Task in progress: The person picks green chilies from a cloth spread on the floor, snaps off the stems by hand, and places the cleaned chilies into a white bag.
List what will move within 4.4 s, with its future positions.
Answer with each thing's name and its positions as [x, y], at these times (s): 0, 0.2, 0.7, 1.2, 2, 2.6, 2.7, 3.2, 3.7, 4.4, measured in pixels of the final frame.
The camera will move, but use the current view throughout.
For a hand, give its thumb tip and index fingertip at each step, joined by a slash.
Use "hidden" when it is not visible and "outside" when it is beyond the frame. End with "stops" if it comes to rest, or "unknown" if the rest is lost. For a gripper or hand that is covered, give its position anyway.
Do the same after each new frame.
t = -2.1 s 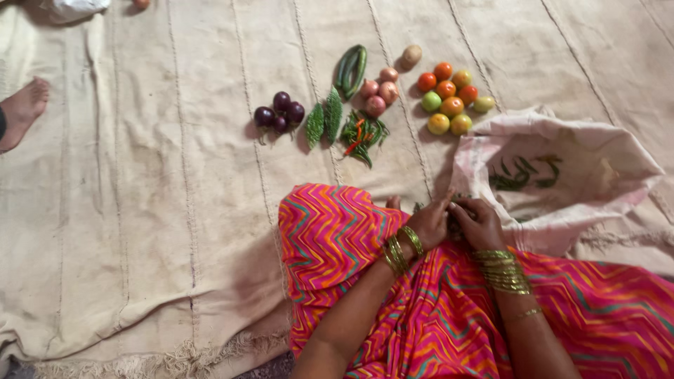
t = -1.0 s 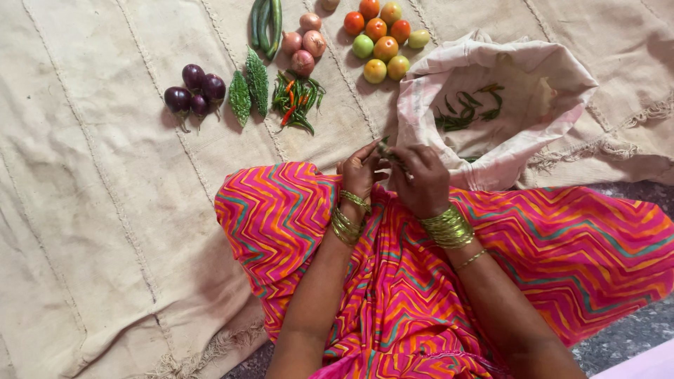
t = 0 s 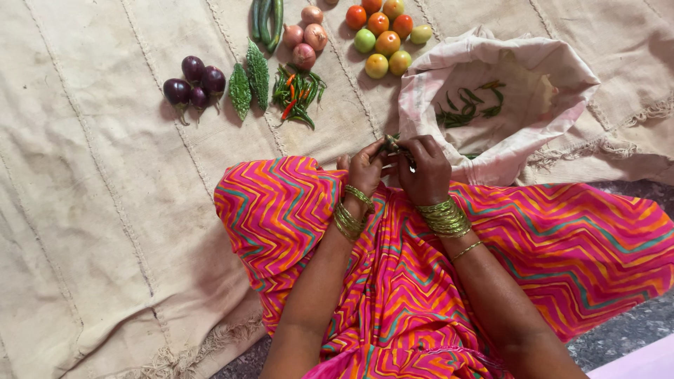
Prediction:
small checked cloth rag: [393, 145] [395, 146] [409, 144] [394, 153] [386, 145] stops
green chili: [385, 145] [384, 146] [381, 136] [388, 136] [388, 131] stops
right hand: [402, 154]/[401, 142] [403, 152]/[402, 141] [407, 148]/[413, 136] [398, 158]/[398, 143] [398, 156]/[390, 141] stops

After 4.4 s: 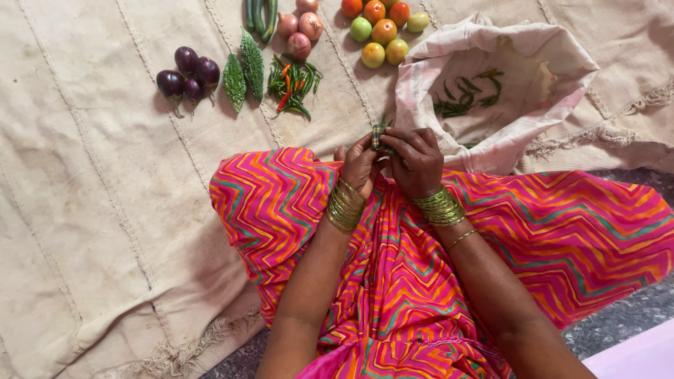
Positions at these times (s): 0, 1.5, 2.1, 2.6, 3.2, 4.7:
left hand: [382, 145]/[385, 130] [372, 140]/[375, 121] [372, 144]/[377, 124] [375, 139]/[379, 125] [372, 136]/[374, 127] [376, 141]/[382, 143]

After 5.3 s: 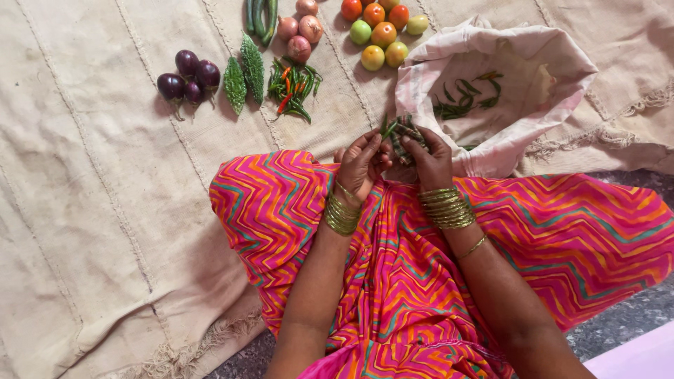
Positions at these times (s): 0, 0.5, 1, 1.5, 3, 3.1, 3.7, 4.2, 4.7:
small checked cloth rag: [405, 139] [409, 136] [421, 130] [377, 142] [384, 139] [392, 133] [380, 141] [380, 141] [410, 136]
left hand: [374, 138]/[381, 131] [387, 148]/[390, 140] [379, 141]/[379, 134] [374, 145]/[373, 134] [377, 140]/[376, 132] stops
right hand: [407, 141]/[407, 126] [412, 137]/[413, 123] [422, 135]/[425, 121] [390, 156]/[381, 142] [397, 153]/[388, 137] [401, 146]/[399, 131] [394, 154]/[385, 139] [392, 153]/[386, 139] [411, 135]/[413, 119]

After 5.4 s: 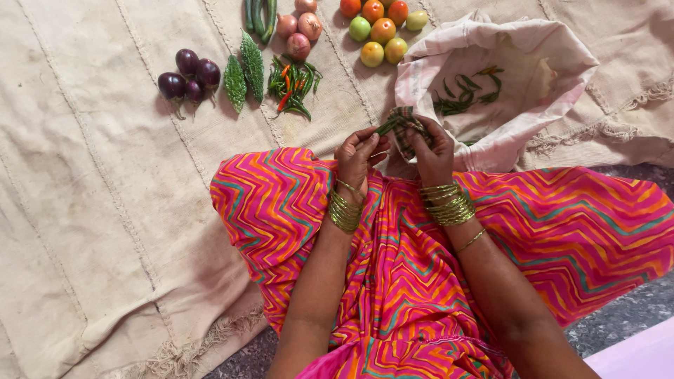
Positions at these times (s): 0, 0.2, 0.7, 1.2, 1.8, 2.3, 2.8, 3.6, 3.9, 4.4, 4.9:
small checked cloth rag: [406, 132] [402, 134] [403, 133] [407, 130] [407, 136] [404, 136] [399, 147] [383, 153] [380, 151] [378, 155] [404, 149]
green chili: [388, 126] [389, 128] [389, 128] [384, 126] [305, 69] hidden hidden hidden hidden hidden hidden
yellowish green chili: [489, 69] [489, 69] [489, 69] [489, 69] [489, 69] [489, 69] [489, 69] [489, 69] [489, 69] [457, 83] [415, 100]
left hand: [374, 136]/[377, 130] [376, 136]/[378, 129] [375, 136]/[377, 129] [372, 136]/[374, 129] [301, 80]/[296, 75] [295, 97]/[279, 98] [418, 82]/[418, 76] [474, 90]/[476, 87] [486, 78]/[486, 72] [492, 78]/[494, 75] [425, 106]/[421, 98]
right hand: [410, 131]/[410, 117] [405, 135]/[403, 120] [408, 134]/[406, 121] [412, 132]/[413, 118] [411, 138]/[411, 123] [408, 140]/[408, 127] [402, 151]/[402, 139] [388, 163]/[390, 155] [382, 166]/[384, 158] [378, 164]/[378, 156] [402, 152]/[405, 137]

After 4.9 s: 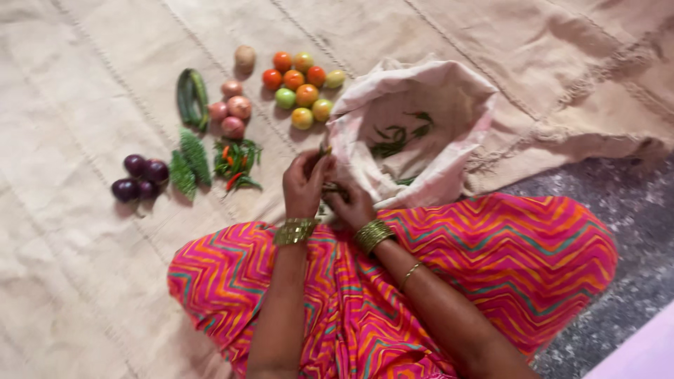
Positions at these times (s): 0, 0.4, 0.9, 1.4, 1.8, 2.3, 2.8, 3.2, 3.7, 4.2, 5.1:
small checked cloth rag: [333, 193] [323, 204] [315, 214] [322, 212] [322, 209] [320, 203] [281, 225] [282, 225] [285, 220] [279, 225] [292, 214]
yellowish green chili: [323, 153] [305, 194] [311, 195] [317, 189] [320, 187] [312, 178] [309, 179] [308, 175] [311, 175] [305, 173] [304, 175]
left hand: [326, 160]/[324, 153] [300, 208]/[297, 201] [302, 212]/[299, 204] [307, 213]/[304, 201] [309, 205]/[309, 197] [303, 195]/[304, 188] [302, 207]/[303, 197] [301, 201]/[303, 192] [308, 204]/[306, 191] [300, 199]/[301, 189] [310, 203]/[312, 194]
right hand: [330, 196]/[332, 182] [328, 206]/[321, 186] [310, 207]/[310, 198] [316, 200]/[315, 194] [318, 197]/[317, 193] [317, 199]/[317, 180] [296, 231]/[283, 226] [299, 226]/[283, 220] [300, 226]/[286, 219] [299, 231]/[282, 225] [308, 220]/[291, 213]

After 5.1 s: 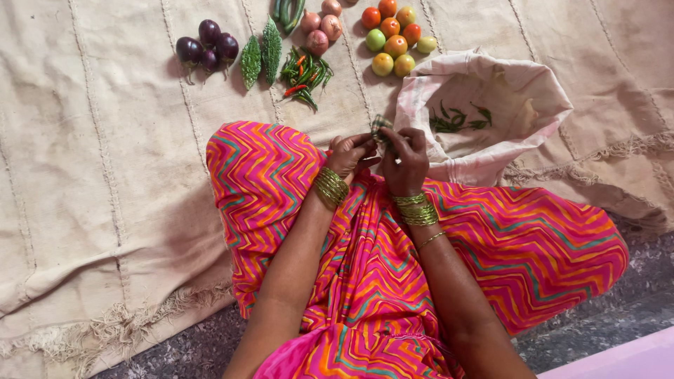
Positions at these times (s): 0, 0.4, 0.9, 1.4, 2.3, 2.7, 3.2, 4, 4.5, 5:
small checked cloth rag: [381, 132] [367, 135] [383, 130] [390, 139] [393, 137] [392, 138] [395, 135] [393, 131] [379, 132] [387, 134]
yellowish green chili: [368, 121] [368, 121] [372, 124] [376, 127] [383, 134] [381, 136] [376, 132] [370, 126] [371, 128] [373, 130]
right hand: [390, 145]/[384, 129] [374, 154]/[368, 137] [390, 144]/[387, 126] [394, 148]/[391, 129] [395, 141]/[396, 127] [397, 141]/[396, 129] [402, 138]/[403, 125] [397, 143]/[395, 125] [389, 140]/[385, 127] [392, 140]/[393, 128]

